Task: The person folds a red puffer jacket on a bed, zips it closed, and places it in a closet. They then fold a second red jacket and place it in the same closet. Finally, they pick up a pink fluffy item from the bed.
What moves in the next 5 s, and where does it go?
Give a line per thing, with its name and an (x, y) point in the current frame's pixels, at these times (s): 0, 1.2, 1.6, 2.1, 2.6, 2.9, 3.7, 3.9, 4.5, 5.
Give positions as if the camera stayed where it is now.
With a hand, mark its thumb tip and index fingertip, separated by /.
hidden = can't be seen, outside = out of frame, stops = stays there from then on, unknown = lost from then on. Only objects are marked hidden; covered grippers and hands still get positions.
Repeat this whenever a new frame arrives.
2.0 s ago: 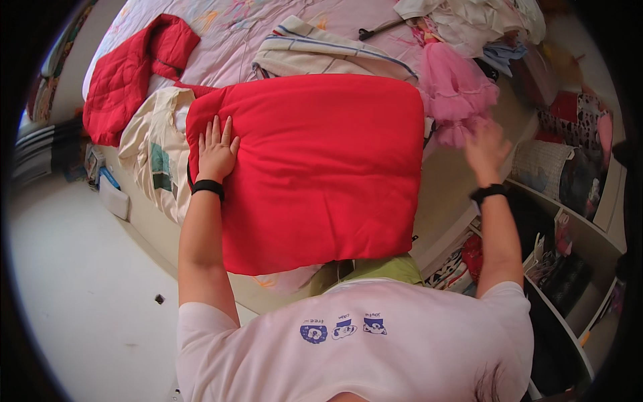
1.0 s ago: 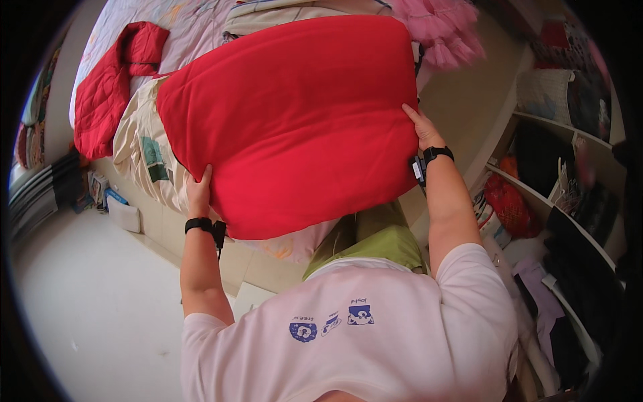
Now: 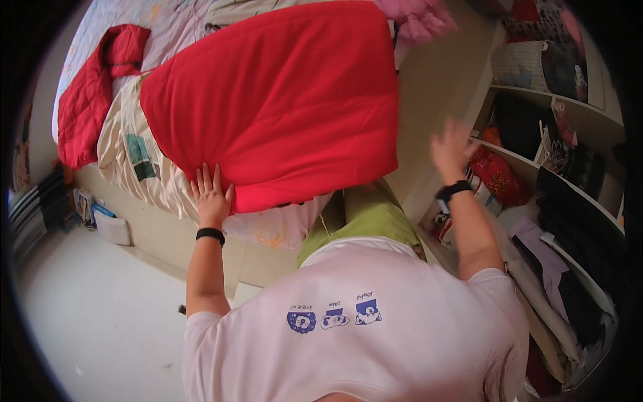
smooth red padded jacket: (281, 111) (265, 113) (265, 132) (295, 142) (470, 172) (479, 191) (487, 205) (488, 203) (487, 198) (490, 197)
left hand: (232, 185)/(216, 165) (165, 183)/(172, 173) (156, 210)/(169, 203) (145, 230)/(148, 216) (440, 176)/(436, 158) (486, 192)/(488, 180) (509, 189)/(518, 174) (498, 180)/(498, 161) (495, 171)/(496, 162) (492, 195)/(502, 195)
right hand: (433, 137)/(447, 121) (365, 99)/(355, 101) (324, 108)/(318, 111) (331, 128)/(324, 114) (458, 207)/(454, 197) (456, 238)/(453, 233) (466, 258)/(462, 253) (457, 250)/(452, 245) (454, 247)/(452, 249) (448, 234)/(451, 237)

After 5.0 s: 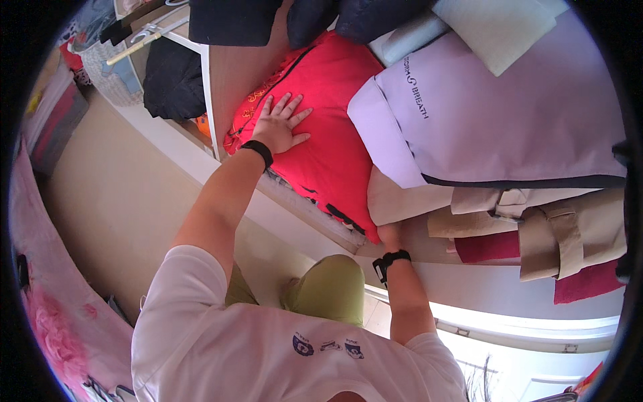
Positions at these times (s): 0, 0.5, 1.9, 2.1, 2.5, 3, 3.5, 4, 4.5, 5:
smooth red padded jacket: (316, 131) (314, 121) (303, 146) stops
left hand: (310, 134)/(311, 106) (289, 148)/(287, 120) (223, 190)/(227, 181) (215, 215)/(217, 205) (204, 340)/(202, 324) outside/(227, 399) outside outside outside outside
right hand: (377, 212)/(384, 205) (314, 190)/(319, 171) (281, 237)/(274, 220) (268, 284)/(261, 275) (315, 352)/(311, 340) (326, 370)/(315, 360) (376, 394)/(367, 385) outside outside outside

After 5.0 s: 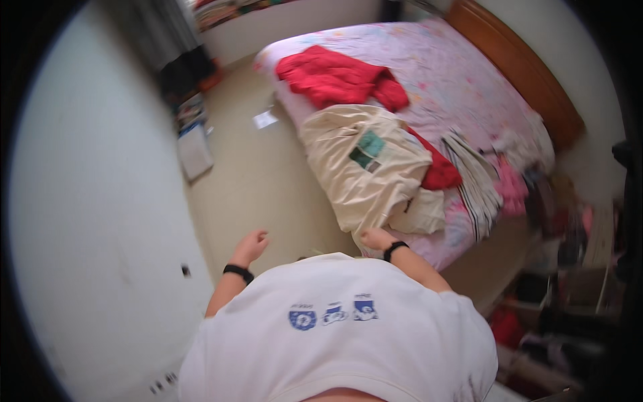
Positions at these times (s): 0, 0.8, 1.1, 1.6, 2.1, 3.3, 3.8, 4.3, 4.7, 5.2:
left hand: (267, 240)/(265, 233) (263, 132)/(263, 131) (275, 109)/(277, 109) (297, 82)/(300, 84) (307, 88)/(311, 91) (303, 74)/(307, 76) (297, 80)/(303, 81) (287, 87)/(307, 83) (286, 90)/(300, 90) (295, 77)/(300, 79)
right hand: (362, 239)/(362, 239) (350, 146)/(351, 149) (348, 144)/(349, 149) (316, 140)/(317, 142) (293, 176)/(294, 184) (295, 132)/(295, 137) (299, 123)/(298, 126) (288, 130)/(289, 133) (292, 123)/(292, 125) (291, 124)/(292, 126)

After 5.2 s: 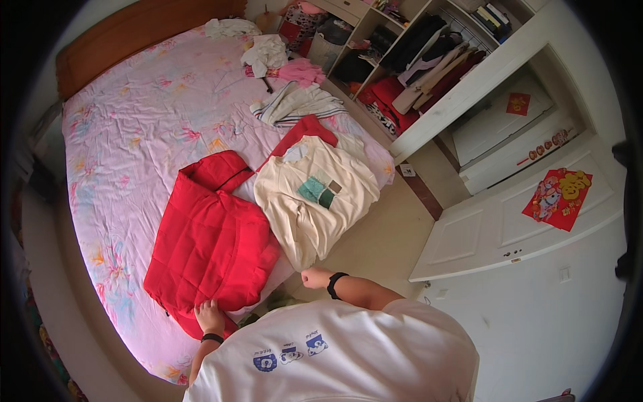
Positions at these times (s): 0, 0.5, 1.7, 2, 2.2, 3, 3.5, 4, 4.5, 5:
red quilted hooded jacket with black buttons: (209, 244) (204, 243) (217, 265) (259, 230) (377, 279) (377, 336) (171, 203) (182, 221) (199, 230) (187, 231)
left hand: (217, 309)/(215, 301) (189, 290)/(184, 275) (173, 278)/(171, 257) (210, 301)/(196, 266) outside/(479, 398) (335, 398)/(336, 389) (55, 201)/(46, 196) (182, 316)/(171, 323) (200, 336)/(199, 336) (204, 337)/(181, 333)
right hand: (306, 283)/(306, 282) (280, 269)/(278, 243) (252, 265)/(253, 249) (439, 164)/(442, 149) (578, 202)/(583, 181) (513, 218)/(516, 208) (193, 55)/(188, 27) (266, 230)/(274, 215) (275, 208)/(276, 212) (291, 196)/(289, 194)

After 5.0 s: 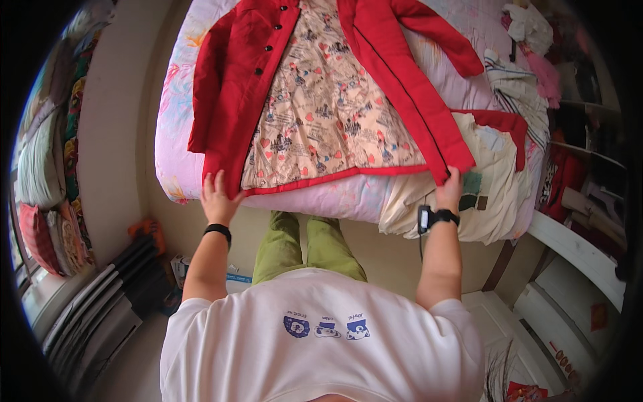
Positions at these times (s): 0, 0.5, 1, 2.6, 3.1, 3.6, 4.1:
red quilted hooded jacket with black buttons: (321, 85) (312, 82) (324, 89) (320, 113) (324, 133) (319, 140) (317, 132)
left hand: (238, 193)/(218, 172) (230, 188)/(230, 183) (258, 192)/(240, 186) (311, 179)/(296, 170) (296, 236)/(290, 234) (329, 214)/(332, 213) (341, 235)/(343, 230)
right hand: (449, 167)/(449, 162) (444, 183)/(433, 164) (392, 199)/(408, 190) (319, 179)/(321, 173) (341, 238)/(347, 237) (344, 230)/(347, 229) (349, 242)/(347, 237)

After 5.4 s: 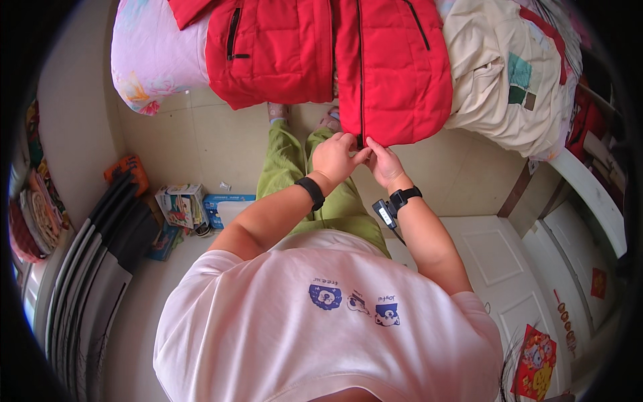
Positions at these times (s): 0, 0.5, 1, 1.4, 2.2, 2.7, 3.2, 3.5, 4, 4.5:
red quilted hooded jacket with black buttons: (330, 45) (330, 54) (329, 56) (330, 50) (332, 59) (332, 56) (331, 62) stops
left hand: (367, 151)/(352, 147) (347, 140)/(347, 148) (347, 137)/(343, 148) (337, 129)/(337, 137) (320, 140)/(325, 142) (340, 128)/(343, 126) (341, 138)/(337, 133) (338, 136)/(336, 132) (336, 131)/(339, 132) (355, 127)/(357, 132)
right hand: (368, 138)/(359, 138) (365, 138)/(359, 141) (360, 139)/(359, 139) (359, 140)/(357, 139) (360, 144)/(357, 145) (358, 146)/(354, 144) (355, 144)/(351, 142) (352, 142)/(348, 141) (350, 144)/(346, 143) (367, 150)/(375, 142)

